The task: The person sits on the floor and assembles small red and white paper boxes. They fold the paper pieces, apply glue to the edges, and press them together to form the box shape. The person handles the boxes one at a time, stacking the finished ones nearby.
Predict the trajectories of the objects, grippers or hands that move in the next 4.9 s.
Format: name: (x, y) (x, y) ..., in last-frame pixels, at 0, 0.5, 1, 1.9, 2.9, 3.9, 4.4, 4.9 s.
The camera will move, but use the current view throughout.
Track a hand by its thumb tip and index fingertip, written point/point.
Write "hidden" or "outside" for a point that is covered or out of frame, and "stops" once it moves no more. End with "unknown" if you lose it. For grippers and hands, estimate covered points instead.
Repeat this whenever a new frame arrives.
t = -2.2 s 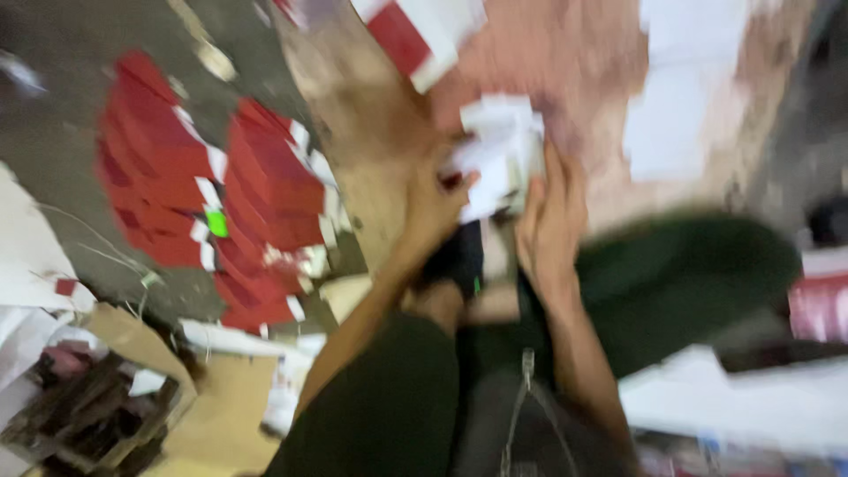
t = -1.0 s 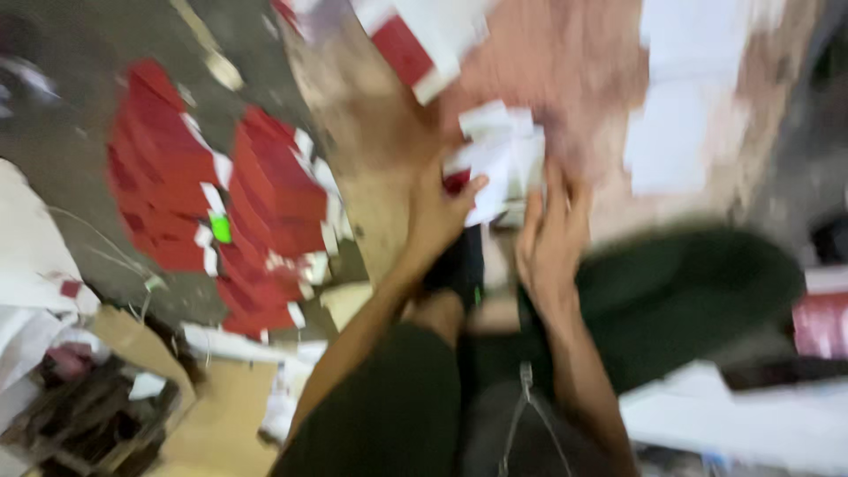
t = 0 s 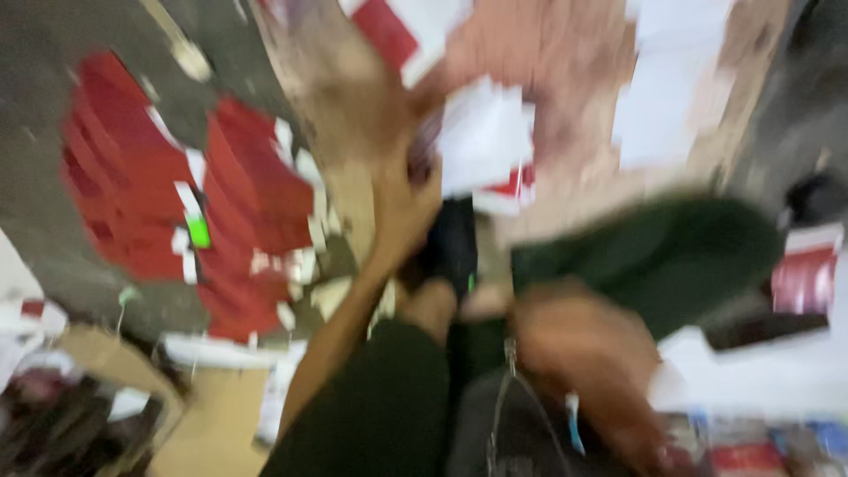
bunch of red and white box blanks: (477, 139) (474, 134) (470, 138) (442, 85) (442, 80) (452, 91) (480, 142) (476, 150)
left hand: (435, 157)/(423, 131) (445, 166)/(439, 162) (445, 150)/(416, 112) (432, 126)/(429, 113) (430, 119)/(416, 101) (438, 115)/(434, 104) (462, 133)/(437, 109) (464, 143)/(455, 136)
right hand: (535, 278)/(527, 259) (511, 172)/(511, 148) (509, 150)/(508, 128) (505, 176)/(507, 156) (500, 171)/(500, 150) (495, 172)/(502, 153) (503, 175)/(516, 145) (504, 178)/(510, 152)

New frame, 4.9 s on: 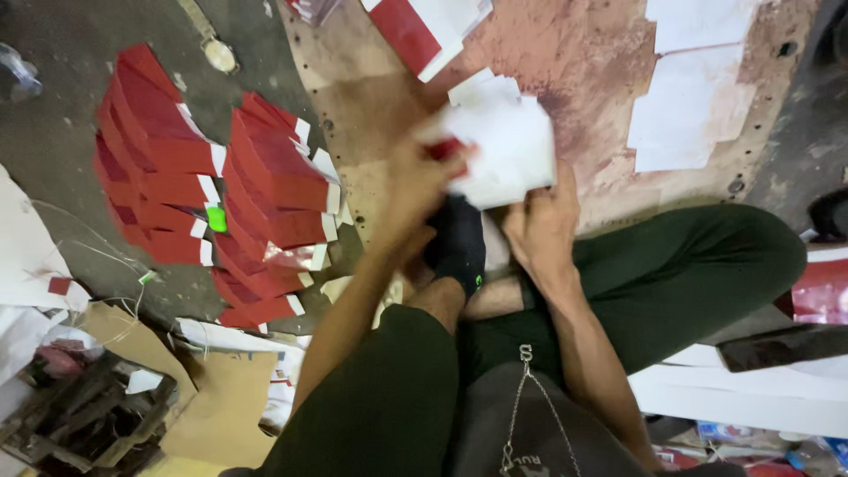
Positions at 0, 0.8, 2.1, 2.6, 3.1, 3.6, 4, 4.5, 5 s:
bunch of red and white box blanks: (427, 27) (427, 27) (390, 14) outside (434, 157) (476, 144) (446, 106) (459, 109) (473, 127)
left hand: (481, 144)/(472, 138) (477, 136)/(459, 108) (445, 112)/(422, 57) (425, 35)/(391, 0) (472, 148)/(476, 114) (474, 171)/(482, 147) (421, 150)/(417, 121) (450, 159)/(453, 155) (454, 177)/(450, 170)
right hand: (519, 178)/(526, 153) (515, 176)/(523, 155) (494, 22)/outside (488, 17)/outside (530, 112)/(542, 104) (506, 144)/(526, 131) (516, 258)/(534, 212) (521, 209)/(525, 193) (527, 204)/(529, 190)

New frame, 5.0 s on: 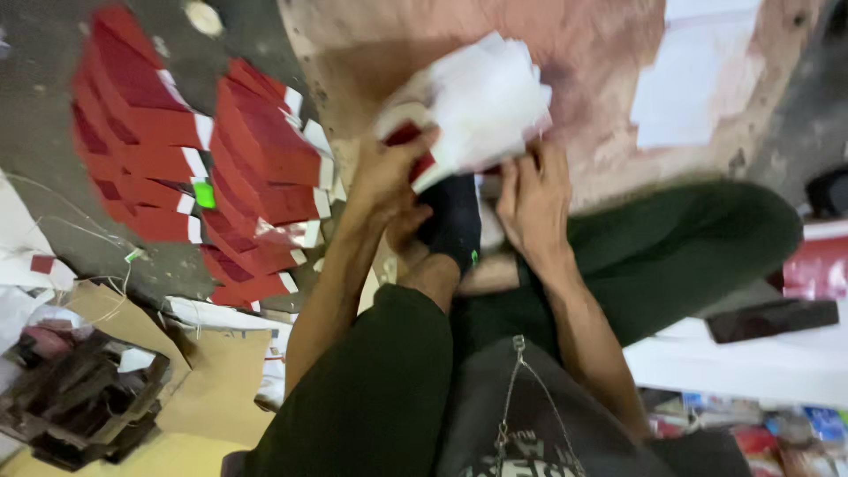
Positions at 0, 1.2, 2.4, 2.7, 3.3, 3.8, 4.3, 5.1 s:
bunch of red and white box blanks: (464, 109) (473, 129) (466, 146) (456, 153) (483, 162) (483, 163) (446, 142) (447, 103)
left hand: (444, 161)/(440, 153) (440, 143)/(436, 128) (443, 136)/(437, 129) (440, 126)/(439, 117) (454, 156)/(438, 147) (457, 151)/(441, 122) (413, 136)/(397, 103) (446, 137)/(431, 122)
right hand: (519, 187)/(520, 173) (511, 169)/(518, 148) (503, 156)/(508, 139) (532, 147)/(540, 139) (519, 176)/(523, 149) (518, 173)/(528, 142) (495, 254)/(493, 226) (514, 191)/(522, 166)

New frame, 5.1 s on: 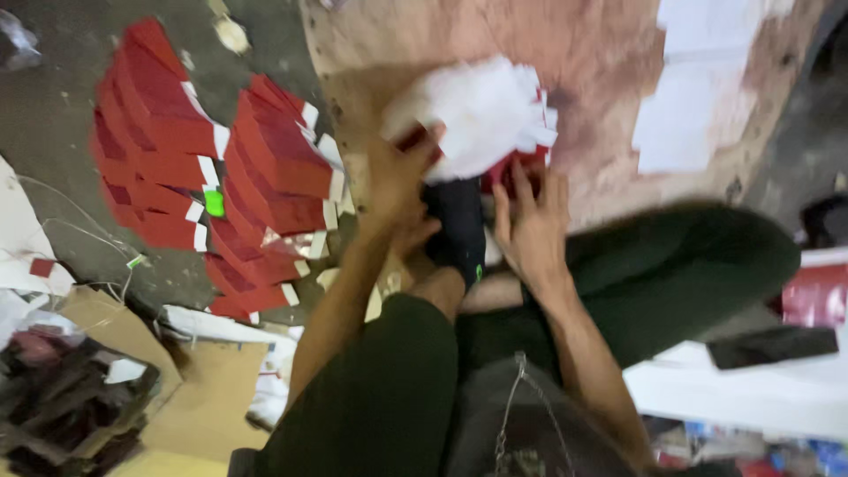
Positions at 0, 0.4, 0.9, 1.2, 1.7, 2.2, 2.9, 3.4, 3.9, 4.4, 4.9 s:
bunch of red and white box blanks: (457, 119) (493, 164) (482, 157) (468, 116) (452, 97) (451, 93) (472, 124) (491, 161) (455, 137) (487, 163) (467, 162)
left hand: (455, 149)/(442, 137) (480, 153)/(456, 118) (478, 175)/(453, 131) (467, 159)/(446, 125) (454, 132)/(443, 106) (449, 130)/(439, 106) (473, 130)/(453, 101) (486, 151)/(466, 125) (451, 147)/(437, 132) (465, 155)/(445, 144) (473, 168)/(464, 160)
right hand: (518, 201)/(526, 179) (521, 177)/(533, 150) (517, 170)/(531, 141) (513, 198)/(518, 178) (507, 191)/(511, 174) (504, 188)/(509, 171) (504, 162)/(514, 134) (502, 177)/(520, 146) (502, 165)/(527, 142) (510, 181)/(514, 172) (525, 175)/(530, 169)

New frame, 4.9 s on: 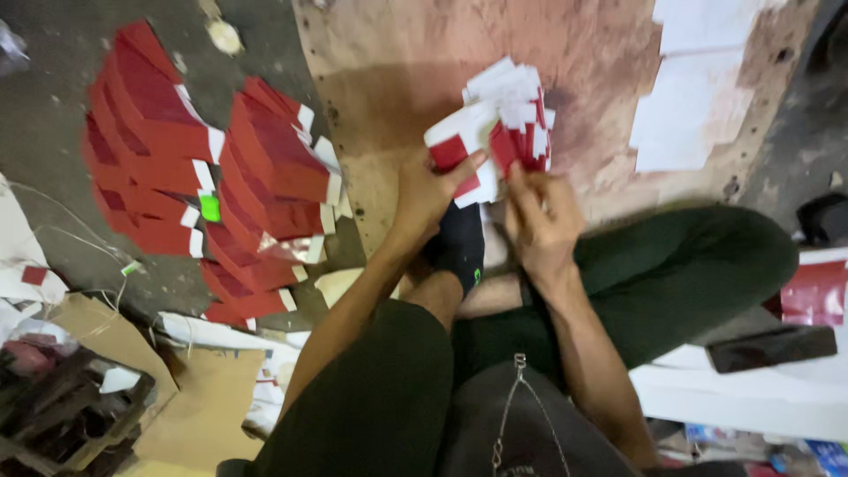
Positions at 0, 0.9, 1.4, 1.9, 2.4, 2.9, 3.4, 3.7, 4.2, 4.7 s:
bunch of red and white box blanks: (470, 152) (454, 127) (486, 154) (446, 121) (497, 166) (501, 160) hidden hidden hidden hidden
stack of folded red boxes: (517, 117) (517, 117) (517, 117) (517, 117) (517, 117) (517, 117) (481, 121) (506, 154) (507, 172) (523, 124)
left hand: (476, 158)/(466, 150) (454, 139)/(442, 139) (470, 147)/(452, 133) (455, 139)/(447, 129) (486, 167)/(466, 148) (492, 184)/(503, 129) (494, 194)/(497, 135) (499, 189)/(512, 71) (477, 195)/(531, 100) (447, 117)/(434, 60)
right hand: (531, 167)/(537, 161) (519, 179)/(527, 168) (509, 183)/(516, 158) (513, 181)/(518, 163) (528, 173)/(523, 167) (513, 157)/(514, 119) (502, 121)/(537, 73) (512, 209)/(567, 143) (516, 194)/(546, 150) (534, 174)/(575, 95)

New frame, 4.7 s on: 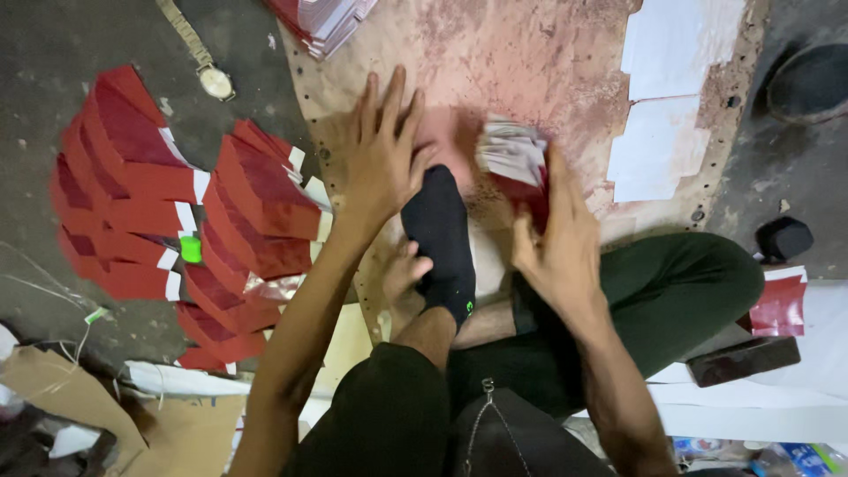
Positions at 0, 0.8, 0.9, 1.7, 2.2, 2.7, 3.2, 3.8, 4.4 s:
stack of folded red boxes: (517, 166) (485, 190) (522, 179) (517, 203) (517, 178) (522, 184) (509, 172) (489, 164) (489, 174)
left hand: (434, 146)/(422, 93) (494, 176)/(495, 153) (506, 182)/(506, 137) (511, 203)/(497, 113) (502, 186)/(505, 99) (496, 173)/(497, 151) (477, 190)/(483, 142) (495, 185)/(439, 87) (467, 136)/(471, 114)
right hand: (518, 203)/(556, 132) (534, 152)/(536, 135) (556, 156)/(543, 132) (590, 204)/(553, 125) (485, 234)/(529, 146) (548, 157)/(552, 121) (498, 181)/(559, 111) (559, 183)/(575, 113) (493, 185)/(507, 115)

